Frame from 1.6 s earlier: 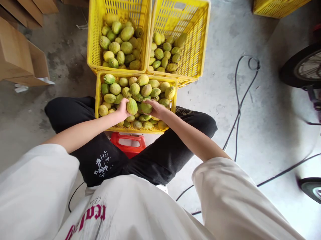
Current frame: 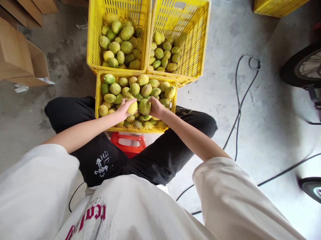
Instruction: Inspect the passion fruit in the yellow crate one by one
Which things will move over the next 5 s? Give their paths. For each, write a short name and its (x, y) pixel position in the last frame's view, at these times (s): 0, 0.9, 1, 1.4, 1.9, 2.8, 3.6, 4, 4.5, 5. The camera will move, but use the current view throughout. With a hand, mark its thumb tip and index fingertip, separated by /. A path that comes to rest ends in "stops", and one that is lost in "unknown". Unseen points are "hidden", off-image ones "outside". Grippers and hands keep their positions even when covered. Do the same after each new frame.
right hand: (142, 99)/(139, 97) (143, 100)/(141, 99) (143, 100)/(141, 98) (141, 99)/(143, 98) (142, 97)/(145, 96) (139, 97)/(146, 98) (143, 98)/(145, 96) (142, 97)/(145, 96) (143, 96)/(144, 95) (142, 96)/(142, 96)

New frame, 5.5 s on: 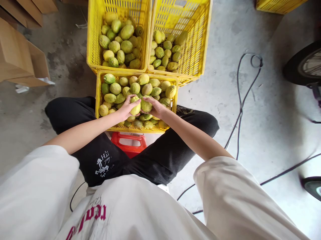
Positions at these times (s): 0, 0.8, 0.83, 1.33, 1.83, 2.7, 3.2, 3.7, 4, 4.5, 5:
left hand: (144, 98)/(136, 97) (146, 99)/(136, 98) (146, 99)/(136, 99) (140, 96)/(134, 95) (136, 95)/(137, 94) unknown
right hand: (141, 98)/(144, 97) (140, 98)/(144, 97) (139, 98)/(144, 97) (145, 95)/(142, 93) (139, 97)/(146, 95) (140, 98)/(144, 96) (143, 95)/(142, 94) (141, 94)/(144, 93) (139, 93)/(143, 94) (146, 96)/(143, 93) (143, 91)/(142, 92)

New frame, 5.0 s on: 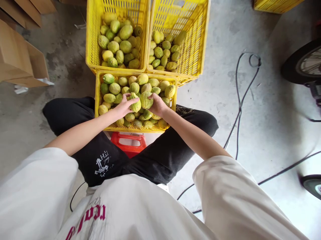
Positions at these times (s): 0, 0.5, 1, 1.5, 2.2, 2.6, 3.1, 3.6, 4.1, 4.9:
left hand: (142, 97)/(131, 94) (132, 95)/(134, 92) (137, 95)/(131, 94) (136, 97)/(135, 95) (135, 93)/(135, 94) (136, 94)/(133, 93) (135, 96)/(137, 90) (139, 97)/(136, 90) (134, 96)/(135, 91) (137, 95)/(136, 94)
right hand: (143, 91)/(142, 92) (143, 94)/(144, 92) (144, 94)/(141, 92) (139, 100)/(145, 95) (144, 95)/(140, 90) (140, 91)/(143, 92) (144, 91)/(145, 90) (137, 96)/(140, 89) (145, 94)/(144, 88) (142, 88)/(143, 90)

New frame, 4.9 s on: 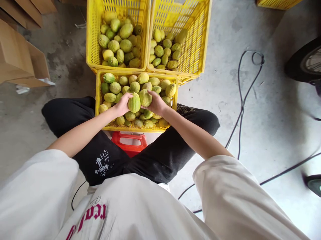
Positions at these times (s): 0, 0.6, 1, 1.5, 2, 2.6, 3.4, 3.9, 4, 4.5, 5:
left hand: (137, 94)/(136, 93) (138, 90)/(134, 89) (138, 95)/(134, 94) (143, 90)/(135, 92) (134, 92)/(135, 92) (138, 90)/(134, 93) (137, 93)/(133, 90) (141, 94)/(133, 90) (142, 96)/(136, 92) (134, 93)/(135, 90) (142, 93)/(134, 92)
right hand: (142, 87)/(143, 90) (141, 90)/(145, 89) (141, 87)/(146, 90) (142, 86)/(142, 89) (142, 88)/(144, 88) (139, 89)/(142, 87) (143, 92)/(141, 90) (137, 95)/(145, 90) (136, 96)/(144, 90) (145, 93)/(144, 90) (139, 99)/(147, 92)

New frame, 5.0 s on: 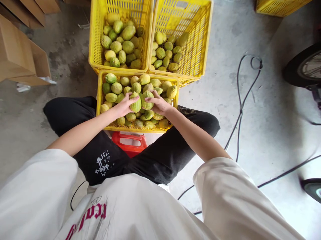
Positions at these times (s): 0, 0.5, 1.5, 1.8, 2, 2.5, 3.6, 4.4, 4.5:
yellow-green striped passion fruit: (135, 102) (136, 108) (136, 112) (136, 113) (136, 113) (159, 63) stops
green mottled passion fruit: (147, 101) (148, 106) (144, 60) hidden hidden hidden hidden hidden hidden
left hand: (144, 93)/(135, 92) (144, 105)/(140, 103) (126, 128)/(129, 120) unknown
right hand: (141, 99)/(149, 93) (142, 100)/(143, 98) (144, 83)/(143, 86) (143, 98)/(147, 99) (150, 96)/(153, 96) (153, 100)/(156, 99) (143, 107)/(144, 107) (149, 107)/(150, 107) (150, 107)/(151, 106)

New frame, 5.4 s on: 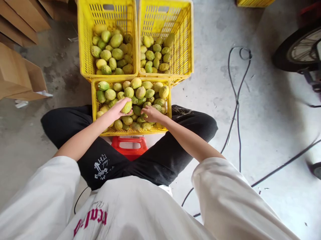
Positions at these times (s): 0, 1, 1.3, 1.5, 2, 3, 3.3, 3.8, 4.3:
yellow striped passion fruit: (126, 106) (124, 113) (121, 107) (119, 114) (122, 127) (120, 124) (120, 122) (124, 124) (123, 124)
half-green, half-yellow passion fruit: (147, 107) (139, 109) (140, 108) (144, 112) (143, 123) (142, 122) (141, 121) stops
left hand: (133, 99)/(130, 101) (130, 106)/(127, 108) (125, 98)/(124, 101) (117, 103)/(124, 106) (120, 120)/(120, 118) (112, 115)/(119, 112) (113, 116)/(119, 113) (117, 117)/(123, 114) (119, 121)/(122, 113)
right hand: (144, 118)/(140, 116) (137, 116)/(135, 107) (135, 104)/(137, 102) (138, 107)/(139, 106) (146, 119)/(142, 116) (140, 118)/(140, 116) (144, 116)/(138, 113) (141, 116)/(140, 116) (141, 119)/(137, 115)

